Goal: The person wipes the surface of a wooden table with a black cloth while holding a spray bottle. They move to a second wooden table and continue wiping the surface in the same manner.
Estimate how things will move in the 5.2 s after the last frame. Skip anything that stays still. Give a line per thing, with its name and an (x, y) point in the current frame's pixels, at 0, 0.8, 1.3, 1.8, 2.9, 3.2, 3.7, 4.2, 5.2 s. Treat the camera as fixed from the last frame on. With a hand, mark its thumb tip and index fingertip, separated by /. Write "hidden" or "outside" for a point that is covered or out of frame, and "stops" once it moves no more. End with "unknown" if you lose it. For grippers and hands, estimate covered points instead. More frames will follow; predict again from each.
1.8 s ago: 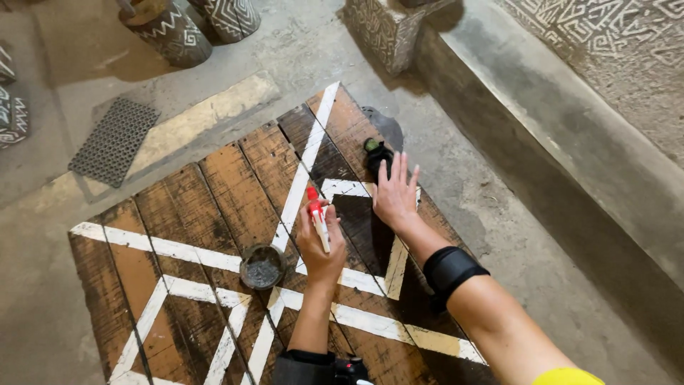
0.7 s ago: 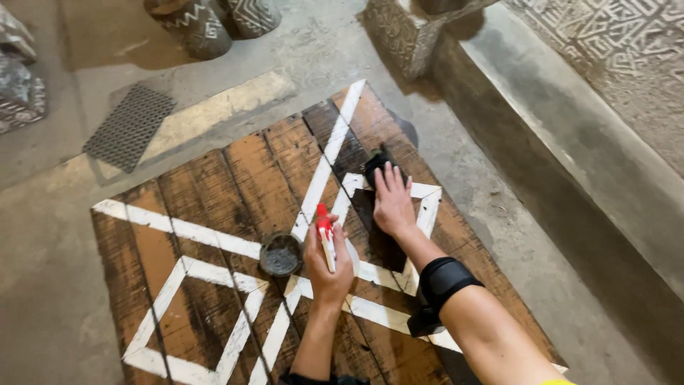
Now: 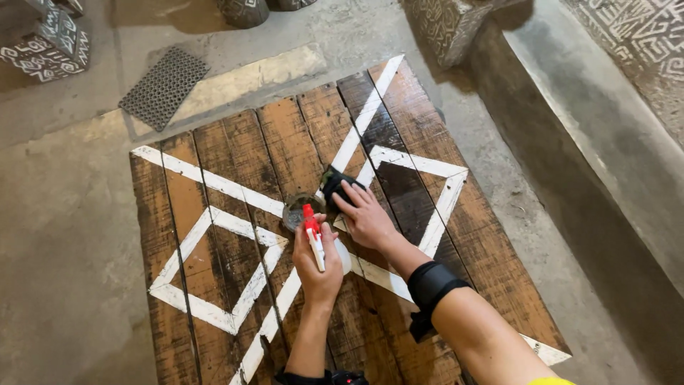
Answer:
white spray bottle with red nozzle: (321, 245) (362, 222) (363, 222) (337, 235) (349, 264) (369, 257) (360, 261) (325, 271) (354, 290)
black cloth: (338, 189) (407, 161) (458, 154) (405, 169) (378, 197) (426, 177) (460, 182) (382, 197) (419, 214)
left hand: (325, 226)/(323, 216) (370, 207)/(368, 198) (371, 208)/(369, 197) (343, 216)/(343, 206) (355, 243)/(352, 233) (376, 239)/(372, 227) (367, 242)/(365, 229) (328, 252)/(327, 240) (356, 267)/(354, 254)
right hand: (347, 216)/(336, 194) (420, 186)/(417, 156) (459, 173)/(470, 148) (403, 193)/(406, 165) (393, 227)/(375, 205) (445, 202)/(428, 177) (450, 209)/(456, 183) (389, 230)/(377, 201) (458, 216)/(483, 192)

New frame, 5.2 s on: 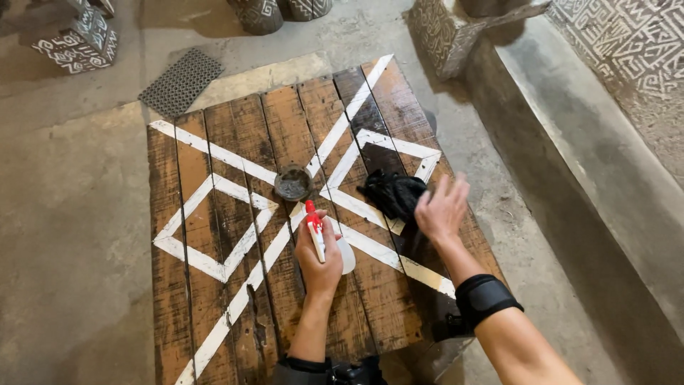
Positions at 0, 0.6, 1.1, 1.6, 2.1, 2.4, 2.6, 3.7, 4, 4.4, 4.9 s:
white spray bottle with red nozzle: (324, 242) (291, 255) (285, 260) (332, 246) (358, 240) (373, 243) (369, 246) (277, 284) (306, 283) (347, 282) (360, 281)
black cloth: (394, 195) (365, 189) (314, 225) (367, 204) (398, 177) (424, 185) (431, 191) (312, 244) (339, 239) (376, 226) (438, 215)
left hand: (327, 221)/(326, 212) (290, 237)/(289, 227) (286, 240)/(283, 231) (336, 225)/(334, 218) (365, 222)/(365, 214) (381, 223)/(379, 211) (376, 229)/(374, 218) (278, 262)/(276, 252) (308, 261)/(308, 251) (350, 260)/(348, 250) (366, 262)/(365, 251)
right hand: (428, 197)/(452, 176) (357, 208)/(359, 180) (316, 247)/(307, 223) (379, 222)/(374, 196) (406, 197)/(408, 171) (428, 207)/(438, 181) (432, 214)/(448, 188) (308, 270)/(307, 241) (345, 259)/(342, 235) (390, 242)/(388, 219) (453, 236)/(449, 210)

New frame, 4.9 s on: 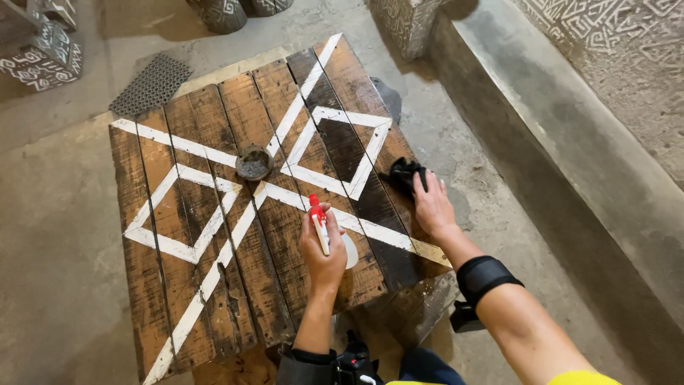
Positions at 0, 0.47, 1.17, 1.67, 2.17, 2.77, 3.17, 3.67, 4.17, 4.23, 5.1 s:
white spray bottle with red nozzle: (329, 235) (302, 242) (253, 263) (291, 263) (341, 259) (342, 267) (297, 289) (262, 311) (297, 305) (304, 303) (363, 282)
black cloth: (406, 178) (385, 186) (304, 229) (337, 218) (390, 201) (426, 193) (369, 211) (305, 261) (340, 250) (351, 243) (434, 224)
left hand: (332, 216)/(332, 208) (302, 221)/(303, 214) (252, 243)/(251, 233) (293, 241)/(291, 233) (344, 237)/(343, 228) (344, 246)/(343, 237) (297, 267)/(296, 257) (262, 288)/(261, 279) (299, 282)/(299, 273) (306, 279)/(306, 270) (366, 258)/(366, 249)
right hand: (422, 196)/(416, 171) (380, 205)/(382, 178) (302, 247)/(292, 226) (342, 240)/(337, 221) (398, 219)/(396, 198) (428, 214)/(435, 193) (368, 233)/(368, 212) (307, 280)/(298, 259) (362, 269)/(346, 245) (375, 265)/(358, 239) (435, 249)/(440, 223)

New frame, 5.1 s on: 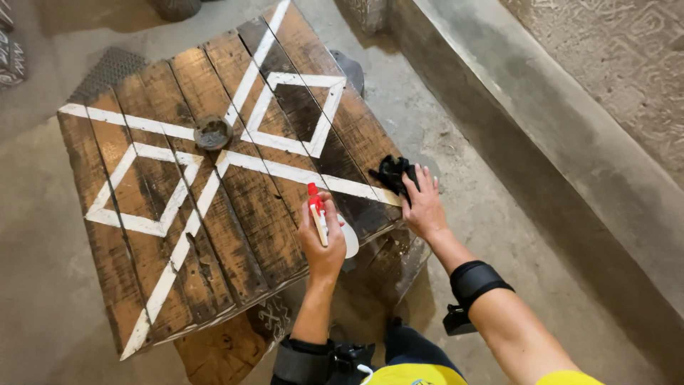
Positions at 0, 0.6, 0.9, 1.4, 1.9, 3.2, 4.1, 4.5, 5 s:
white spray bottle with red nozzle: (327, 225) (254, 257) (236, 271) (236, 273) (277, 248) (182, 302) outside outside outside
black cloth: (397, 175) (340, 202) (301, 232) (287, 231) (351, 195) (264, 263) (197, 374) outside outside
left hand: (328, 201)/(327, 194) (255, 234)/(257, 227) (237, 249)/(239, 239) (237, 250)/(238, 242) (276, 224)/(277, 217) (189, 285)/(194, 274) outside outside outside
right hand: (400, 199)/(401, 174) (345, 226)/(341, 203) (304, 252)/(294, 230) (295, 254)/(287, 231) (366, 210)/(359, 190) (278, 269)/(276, 252) (197, 370)/(202, 349) (124, 364)/(125, 349) (22, 384)/(16, 358)

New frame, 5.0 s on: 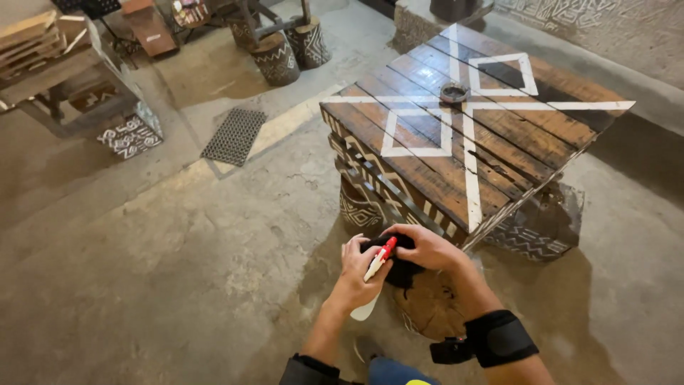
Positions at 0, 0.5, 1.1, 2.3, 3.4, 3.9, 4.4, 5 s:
white spray bottle with red nozzle: (373, 278) (325, 186) (268, 143) (195, 86) (125, 76) (101, 92) (78, 96) (5, 86)
black cloth: (395, 260) (347, 174) (300, 125) (213, 66) (155, 69) (124, 81) (121, 100) (79, 101)
left hand: (388, 264)/(384, 249) (334, 171)/(334, 163) (279, 132)/(280, 124) (202, 79)/(205, 75) (132, 70)/(135, 65) (109, 86)/(114, 79) (85, 87)/(89, 84) (12, 78)/(14, 76)
right hand: (398, 250)/(384, 234) (351, 202)/(345, 181) (314, 127)/(310, 127) (218, 69)/(218, 68) (168, 77)/(173, 69) (143, 75)/(139, 78) (119, 91)/(127, 91) (79, 90)/(85, 94)

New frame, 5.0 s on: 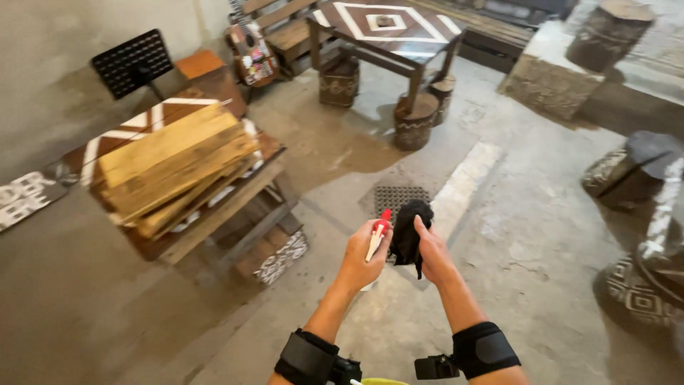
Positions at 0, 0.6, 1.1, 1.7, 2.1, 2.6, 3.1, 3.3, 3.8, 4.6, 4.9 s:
white spray bottle with red nozzle: (374, 248) (315, 236) (312, 209) (267, 206) (213, 216) (200, 197) (197, 168) (197, 162) (209, 172) (230, 200) (216, 202)
black cloth: (410, 232) (360, 223) (338, 191) (298, 189) (268, 203) (259, 190) (255, 189) (256, 188) (272, 194) (293, 203) (293, 204)
left hand: (388, 233)/(386, 227) (328, 222)/(323, 214) (322, 196)/(319, 191) (276, 190)/(275, 187) (226, 198)/(225, 197) (208, 179)/(210, 179) (205, 156)/(200, 153) (209, 152)/(203, 148) (221, 158)/(220, 158) (258, 179)/(247, 186) (240, 186)/(237, 186)
right hand: (417, 217)/(405, 217) (367, 209)/(359, 207) (338, 181)/(333, 177) (296, 179)/(296, 175) (266, 191)/(267, 186) (253, 183)/(263, 177) (251, 182)/(257, 175) (252, 183)/(258, 176) (270, 188)/(278, 181) (295, 193)/(307, 194) (294, 194)/(305, 194)

